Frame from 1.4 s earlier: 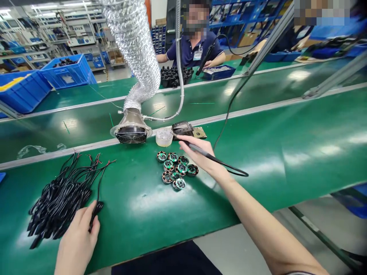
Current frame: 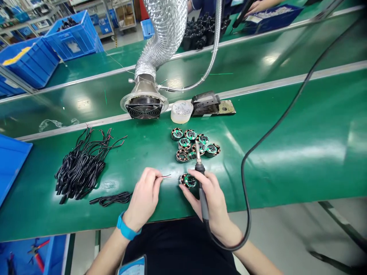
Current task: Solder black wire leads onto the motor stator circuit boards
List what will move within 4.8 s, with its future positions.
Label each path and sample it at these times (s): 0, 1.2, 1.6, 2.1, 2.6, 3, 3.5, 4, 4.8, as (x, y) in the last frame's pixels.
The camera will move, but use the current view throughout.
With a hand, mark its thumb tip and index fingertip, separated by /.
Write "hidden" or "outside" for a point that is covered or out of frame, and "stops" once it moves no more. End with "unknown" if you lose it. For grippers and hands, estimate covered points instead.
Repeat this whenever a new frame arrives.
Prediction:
soldering iron: (202, 189) (185, 194) (186, 192) (188, 188) (239, 202) (242, 202) (242, 200) (239, 205) (236, 203)
bundled black wire lead: (118, 199) (112, 203) (113, 203) (119, 204) (118, 202) (119, 201) (118, 201) (118, 203) (115, 204)
round stator with green circuit board: (189, 181) (167, 185) stops
left hand: (161, 178)/(162, 180) (158, 187)/(157, 190) (161, 187)/(162, 191) (166, 186)/(166, 190) (165, 186)/(166, 190) (165, 187)/(166, 190) (164, 187)/(165, 190) (167, 192)/(168, 178) (168, 193)/(164, 174)
right hand: (185, 186)/(190, 172) (170, 194)/(164, 178) (168, 195)/(167, 176) (168, 191)/(168, 171) (212, 188)/(207, 175) (221, 192)/(207, 189) (220, 188)/(209, 186) (213, 190)/(206, 183) (217, 192)/(207, 185)

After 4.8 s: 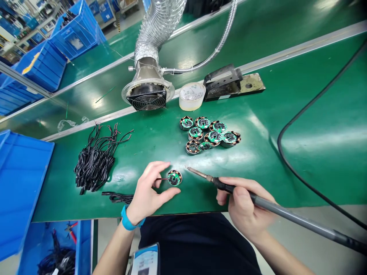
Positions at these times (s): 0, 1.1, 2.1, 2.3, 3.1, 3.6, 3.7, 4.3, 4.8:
soldering iron: (257, 201) (266, 202) (255, 200) (254, 198) (255, 196) (258, 196) stops
left hand: (176, 188)/(171, 168) (169, 181)/(168, 184) (173, 180)/(172, 184) stops
right hand: (233, 187)/(220, 179) (233, 186)/(221, 183) (221, 186)/(211, 187) (218, 184)/(209, 185) (222, 184)/(212, 184) (229, 184)/(217, 183) (227, 184)/(215, 183) (222, 184)/(212, 184) (227, 185)/(216, 184)

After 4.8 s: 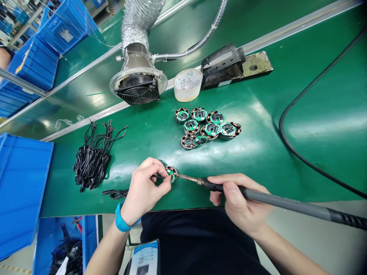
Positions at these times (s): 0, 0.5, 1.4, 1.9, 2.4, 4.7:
soldering iron: (255, 196) (250, 193) (248, 192) (249, 192) (254, 192) (187, 157)
round stator with green circuit board: (188, 141) (188, 141) (188, 141) (188, 141) (188, 141) (177, 148)
right hand: (222, 182)/(210, 181) (213, 181)/(203, 181) (211, 178)/(203, 180) (213, 180)/(204, 180) (221, 179)/(209, 177) (186, 150)/(174, 141)

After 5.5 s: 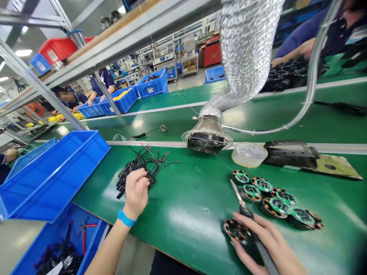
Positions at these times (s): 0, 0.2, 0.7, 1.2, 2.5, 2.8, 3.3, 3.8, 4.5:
soldering iron: (258, 241) (264, 249) (266, 251) (262, 249) (267, 241) (273, 253) (273, 268) (259, 246) (268, 244)
bundled black wire lead: (149, 179) (150, 199) (163, 198) (174, 199) (171, 198) (176, 201) (176, 202) (169, 197) (177, 199)
round stator with green circuit board: (236, 231) (231, 223) (234, 222) (238, 223) (232, 215) (233, 214) stops
left hand: (145, 182)/(147, 180) (176, 209)/(175, 205) (211, 195)/(209, 199) (235, 223)/(239, 221) (220, 213)/(217, 214) (232, 232)/(229, 235) (228, 230)/(223, 237) (213, 212)/(209, 216) (229, 219)/(228, 221)
right hand: (235, 228)/(233, 211) (231, 227)/(243, 209) (234, 228)/(247, 212) (237, 231)/(241, 213) (236, 226)/(236, 205) (239, 233)/(243, 219) (238, 242)/(247, 233) (231, 223)/(240, 210) (241, 225)/(239, 208)

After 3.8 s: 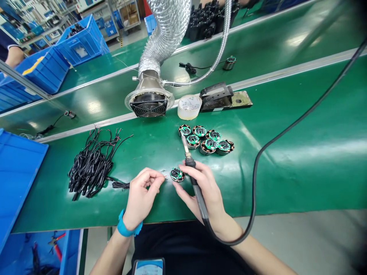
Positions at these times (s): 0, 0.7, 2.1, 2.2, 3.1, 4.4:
soldering iron: (197, 191) (204, 185) (259, 205) (262, 207) (265, 208) (272, 207)
bundled black wire lead: (122, 185) (129, 183) (130, 181) (130, 181) (131, 177) (132, 176)
left hand: (164, 179)/(163, 183) (177, 178)/(177, 180) (178, 177)/(178, 179) (178, 178)/(178, 179) (179, 175)/(178, 180) (176, 175)/(177, 178)
right hand: (179, 181)/(181, 168) (186, 178)/(182, 166) (228, 189)/(216, 189) (231, 190)/(218, 189) (232, 190)/(218, 188) (234, 187)/(222, 184)

